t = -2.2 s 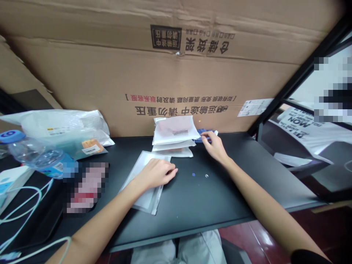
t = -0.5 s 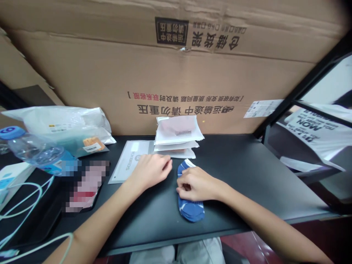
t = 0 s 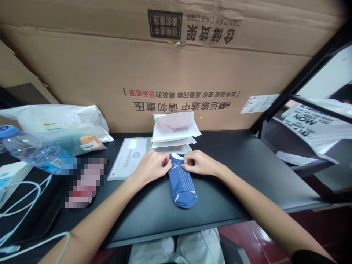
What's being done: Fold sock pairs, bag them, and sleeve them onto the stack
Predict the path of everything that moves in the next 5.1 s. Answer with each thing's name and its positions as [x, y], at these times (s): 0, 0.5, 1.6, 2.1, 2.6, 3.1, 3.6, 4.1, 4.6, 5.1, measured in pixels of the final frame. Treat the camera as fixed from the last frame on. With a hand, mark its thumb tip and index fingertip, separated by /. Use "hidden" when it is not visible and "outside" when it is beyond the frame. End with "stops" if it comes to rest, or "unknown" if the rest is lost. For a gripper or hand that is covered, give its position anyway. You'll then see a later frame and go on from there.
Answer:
left hand: [169, 161]/[165, 166] [172, 159]/[173, 156] [171, 157]/[172, 159] [174, 164]/[174, 164] [171, 159]/[170, 160] [169, 160]/[168, 159] [177, 163]/[175, 165] [171, 159]/[170, 159] [169, 159]/[169, 158] [176, 158]/[176, 157]
right hand: [184, 166]/[190, 168] [181, 162]/[179, 155] [183, 161]/[181, 163] [183, 161]/[179, 157] [183, 161]/[180, 165] [184, 161]/[180, 165] [183, 162]/[177, 154] [184, 163]/[181, 167] [184, 163]/[182, 169] [183, 162]/[176, 157]

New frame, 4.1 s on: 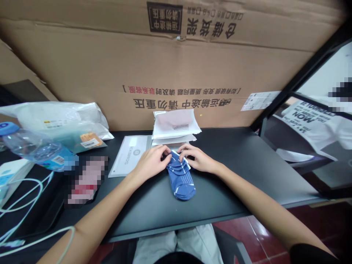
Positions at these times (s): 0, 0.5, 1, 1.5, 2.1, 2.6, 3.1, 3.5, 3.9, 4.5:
left hand: [171, 157]/[170, 156] [169, 156]/[170, 156] [177, 155]/[176, 154] [172, 159]/[169, 158] [170, 160]/[168, 159] [178, 158]/[176, 157] [173, 154]/[172, 155] [173, 157]/[171, 158] [179, 154]/[179, 156] [181, 162]/[184, 154]
right hand: [184, 160]/[181, 164] [185, 160]/[182, 166] [183, 159]/[177, 154] [185, 161]/[181, 164] [183, 164]/[179, 167] [184, 165]/[181, 171] [184, 164]/[180, 166] [185, 165]/[182, 169] [185, 167]/[181, 162] [181, 158]/[182, 156]

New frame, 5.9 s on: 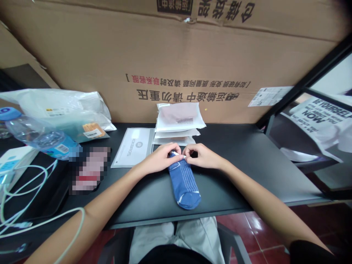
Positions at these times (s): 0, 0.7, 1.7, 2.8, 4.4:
bundle of blue socks with white cuffs: [184, 183] [182, 169] [187, 161] [201, 167] [197, 174]
frosted zip bag with logo: [133, 147] [133, 147] [133, 147] [153, 140] [184, 154]
left hand: [184, 157]/[180, 157] [181, 149]/[174, 145] [182, 149]/[178, 145] [163, 143]/[154, 153] [187, 161]/[186, 158]
right hand: [187, 160]/[190, 161] [183, 149]/[177, 146] [184, 146]/[179, 146] [192, 154]/[187, 149] [183, 154]/[176, 145]

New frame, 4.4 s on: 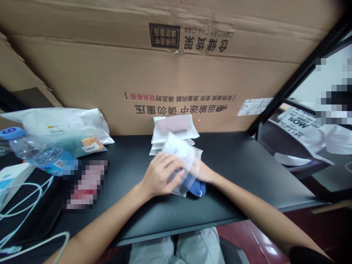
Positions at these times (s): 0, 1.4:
frosted zip bag with logo: [179, 164] [176, 156]
left hand: [183, 171]/[182, 168] [176, 153]/[172, 143]

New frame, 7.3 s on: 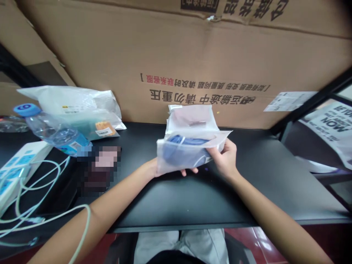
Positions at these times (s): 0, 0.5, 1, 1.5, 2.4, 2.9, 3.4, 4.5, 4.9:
bundle of blue socks with white cuffs: [186, 150] [194, 147] [193, 166] [187, 180] [184, 173] [178, 150] hidden hidden hidden
frosted zip bag with logo: [190, 153] [196, 148] [195, 169] [193, 179] [192, 172] [181, 147] hidden [190, 110] [190, 110]
left hand: [185, 146]/[193, 144] [177, 132]/[184, 138] [186, 140]/[187, 152] [191, 146]/[186, 157] [181, 137]/[175, 148] [161, 122]/[164, 131] [155, 124]/[159, 126] [159, 133]/[164, 131] [159, 139]/[161, 133]
right hand: [206, 144]/[207, 141] [223, 131]/[220, 126] [206, 146]/[194, 151] [200, 144]/[197, 152] [198, 155]/[207, 162] [196, 150]/[199, 156] unknown

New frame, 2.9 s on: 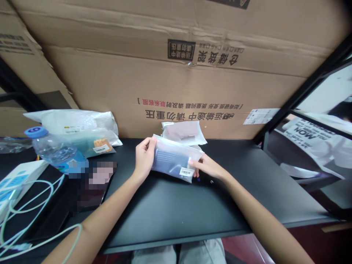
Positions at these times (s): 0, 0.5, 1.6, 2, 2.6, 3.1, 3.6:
frosted zip bag with logo: [175, 159] hidden [181, 126] stops
left hand: [156, 138]/[158, 146] [150, 139]/[154, 141] [154, 148]/[159, 146] [154, 153]/[156, 147] [155, 150]/[154, 144] [155, 151]/[154, 144] [130, 139]/[139, 132]

